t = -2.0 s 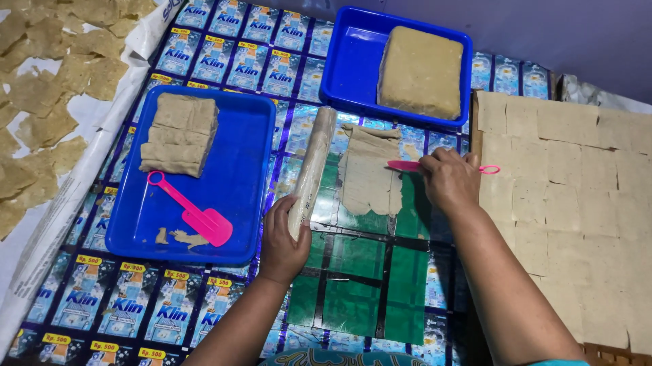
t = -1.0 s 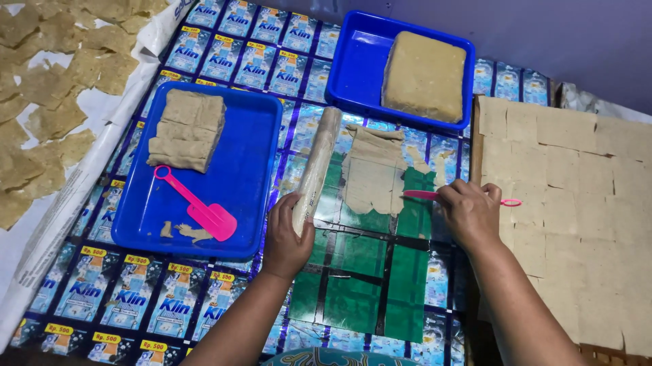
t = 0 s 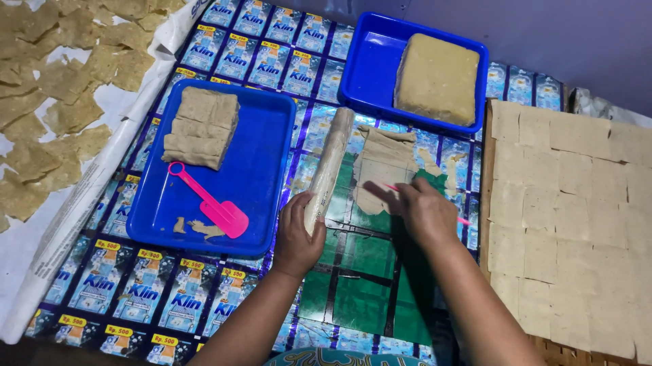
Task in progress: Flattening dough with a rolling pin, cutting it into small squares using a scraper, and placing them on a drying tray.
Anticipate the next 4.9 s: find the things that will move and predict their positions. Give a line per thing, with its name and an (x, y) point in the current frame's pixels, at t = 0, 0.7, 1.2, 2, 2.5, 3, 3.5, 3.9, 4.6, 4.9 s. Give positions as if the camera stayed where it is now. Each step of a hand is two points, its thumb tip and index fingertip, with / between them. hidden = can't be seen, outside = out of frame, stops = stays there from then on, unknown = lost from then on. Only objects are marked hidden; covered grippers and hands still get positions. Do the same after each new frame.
pink plastic scraper: (403, 193) (432, 188) (436, 213) (346, 237) (411, 226) (411, 206) (383, 195) (407, 209) (398, 214) (398, 214)
small cut dough square: (381, 175) (381, 175) (381, 175) (381, 175) (381, 175) (381, 175) (373, 175) (372, 175) (463, 266) (554, 330)
ragged dough offcut strip: hidden (381, 203) (381, 203) (351, 206) (356, 211) stops
left hand: (321, 218)/(313, 197) (322, 219)/(316, 200) (324, 219)/(318, 199) (322, 220)/(325, 202) (347, 235)/(348, 233) (363, 201)/(376, 196) (361, 153)/(378, 169) (366, 171)/(367, 164) (437, 245)/(451, 239) (517, 306)/(522, 293)
right hand: (402, 202)/(398, 190) (437, 194)/(427, 189) (436, 216)/(440, 222) (361, 258)/(357, 240) (405, 232)/(403, 238) (410, 207)/(406, 213) (384, 210)/(386, 209) (402, 225)/(412, 219) (503, 270)/(477, 257) (573, 342)/(557, 326)

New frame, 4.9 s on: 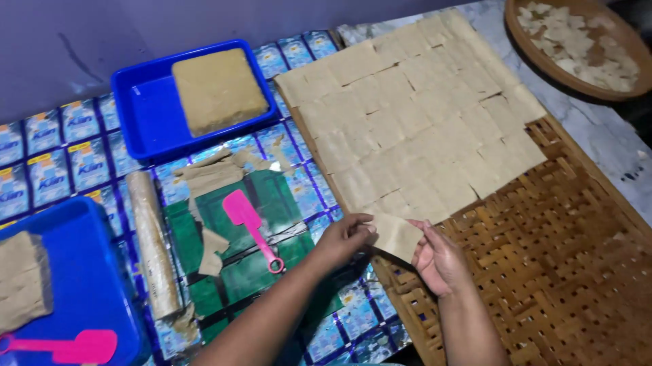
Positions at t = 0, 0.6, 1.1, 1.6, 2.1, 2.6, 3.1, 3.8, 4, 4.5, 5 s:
plastic-wrapped rolling pin: (153, 244) (153, 244) (153, 244) (153, 244) (153, 244) (153, 244) (153, 244) (153, 244) (153, 244) (153, 244) (119, 254)
pink plastic scraper: (254, 230) (254, 230) (254, 230) (254, 230) (254, 230) (254, 230) (259, 220) (244, 161) (246, 178) (245, 254) (254, 292)
flattened dough sheet: (212, 174) (212, 174) (212, 174) (212, 174) (212, 174) (212, 174) (212, 174) (194, 182) (194, 198) (191, 202) (161, 206)
small cut dough square: (396, 236) (547, 115) (552, 123) (548, 124) (530, 118) (530, 118) hidden hidden hidden hidden hidden
left hand: (370, 235)/(372, 220) (423, 268)/(425, 237) (432, 267)/(428, 237) (430, 266)/(427, 238) (423, 271)/(417, 238) (259, 273)/(241, 248) (210, 285)/(196, 264) (172, 185)/(168, 172) (181, 212)/(180, 197) (199, 207)/(184, 181) (163, 221)/(124, 196)
right hand: (429, 228)/(415, 223) (572, 114)/(559, 112) (571, 126)/(564, 128) (567, 125)/(558, 126) (496, 172)/(498, 161) (294, 257)/(298, 248) (267, 234)/(265, 228) (255, 162)/(248, 160) (261, 177)/(252, 174) (267, 258)/(249, 244) (267, 289)/(263, 271)

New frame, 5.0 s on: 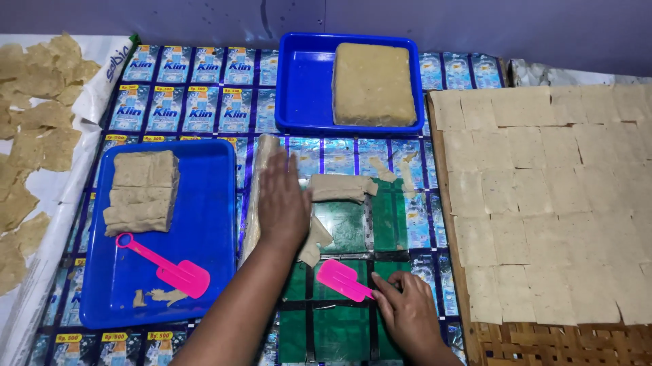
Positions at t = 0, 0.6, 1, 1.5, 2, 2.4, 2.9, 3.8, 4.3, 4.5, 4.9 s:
plastic-wrapped rolling pin: (256, 201) (325, 208) (338, 191) (341, 188) (337, 187) (338, 193) (337, 202) (335, 214) (331, 223) (332, 213) (332, 192)
left hand: (308, 190)/(290, 155) (317, 229)/(321, 196) (313, 182)/(299, 182) (303, 175)/(299, 180) (300, 167)/(296, 174) (297, 173)/(294, 179) (296, 174)/(293, 164) (295, 200)/(289, 182) (295, 219)/(288, 195) (293, 189)/(289, 171) (292, 149)/(283, 128)
right hand: (376, 294)/(376, 275) (350, 189)/(362, 181) (369, 175)/(378, 187) (375, 166)/(378, 180) (371, 163)/(375, 178) (372, 168)/(375, 182) (361, 162)/(371, 140) (357, 193)/(365, 171) (356, 210)/(366, 182) (356, 185)/(359, 160) (350, 143)/(359, 119)

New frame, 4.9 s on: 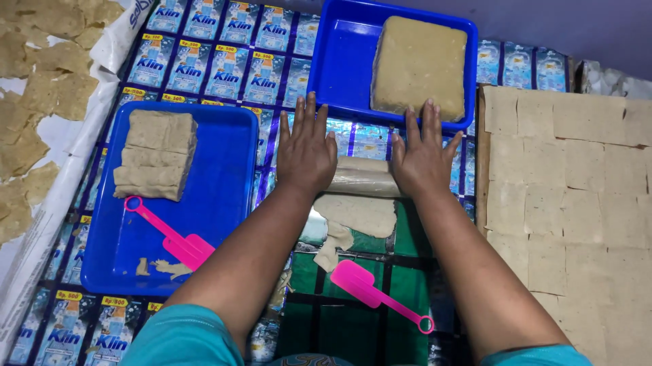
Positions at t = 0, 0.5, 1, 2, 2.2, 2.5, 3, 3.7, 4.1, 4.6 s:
plastic-wrapped rolling pin: (362, 183) (360, 197) (353, 229) (409, 190) (364, 227) (360, 232) (357, 224) (354, 237) (356, 223) (357, 193)
ragged dough offcut strip: (333, 245) (333, 245) (333, 245) (347, 232) hidden hidden hidden hidden hidden hidden
left hand: (331, 134)/(324, 108) (329, 180)/(326, 158) (322, 248)/(315, 212) (350, 242)/(349, 217) (303, 223)/(297, 199) (326, 217)/(322, 198) (321, 193)/(320, 171) (314, 224)/(311, 198) (317, 196)/(314, 172) (319, 152)/(316, 129)
right hand: (395, 137)/(409, 110) (390, 183)/(404, 163) (388, 246)/(408, 211) (428, 247)/(458, 225) (407, 259)/(423, 227) (392, 245)/(413, 225) (402, 208)/(408, 180) (397, 229)/(408, 202) (398, 202)/(400, 173) (401, 160)/(402, 134)

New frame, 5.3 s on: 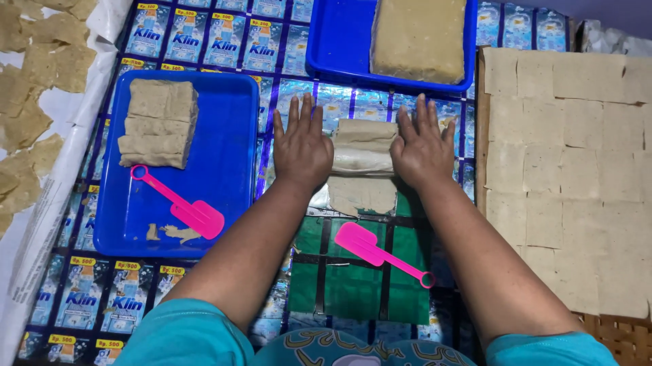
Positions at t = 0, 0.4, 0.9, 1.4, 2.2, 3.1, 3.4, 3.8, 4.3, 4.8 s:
plastic-wrapped rolling pin: (361, 162) (360, 183) (360, 211) (360, 199) (362, 131) (362, 171) (359, 180) (356, 187) (356, 214) (372, 196)
left hand: (322, 135)/(319, 109) (325, 170)/(320, 152) (321, 215)/(318, 191) (327, 186)/(316, 182) (327, 74)/(317, 84) (335, 101)/(324, 75) (327, 126)/(323, 100) (322, 158)/(325, 129) (330, 217)/(322, 188) (344, 206)/(342, 170)
right hand: (398, 138)/(401, 109) (396, 170)/(405, 147) (394, 212)/(411, 186) (399, 191)/(409, 193) (408, 90)/(425, 82) (405, 106)/(418, 90) (385, 131)/(399, 109) (380, 160)/(391, 137) (376, 223)/(394, 187) (395, 216)/(416, 179)

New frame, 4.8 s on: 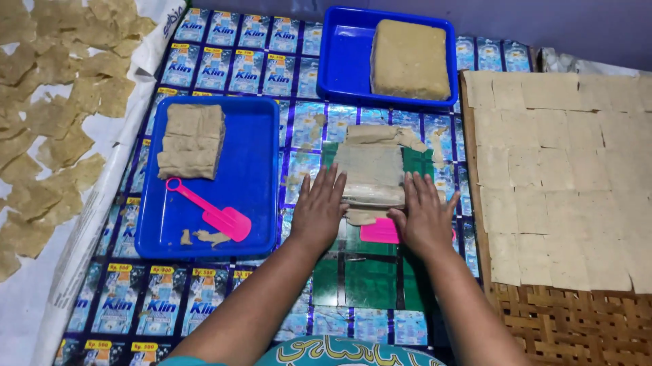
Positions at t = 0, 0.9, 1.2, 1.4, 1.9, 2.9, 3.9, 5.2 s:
plastic-wrapped rolling pin: (371, 195) (361, 140) (372, 163) (372, 181) (305, 146) stops
pink plastic scraper: (395, 233) (395, 233) (392, 230) (381, 250) (396, 254) (430, 146) (379, 141) (419, 176)
left hand: (348, 205)/(344, 174) (341, 100)/(324, 81) (358, 157)/(343, 128) (340, 194)/(339, 167) (308, 188)/(284, 167) (313, 192)/(298, 171) stops
right hand: (391, 211)/(406, 178) (407, 109)/(411, 104) (384, 239)/(398, 228) (384, 258)/(393, 254) (396, 262)/(395, 255) (434, 148)/(437, 151) (380, 146)/(384, 147) (424, 177)/(425, 182)

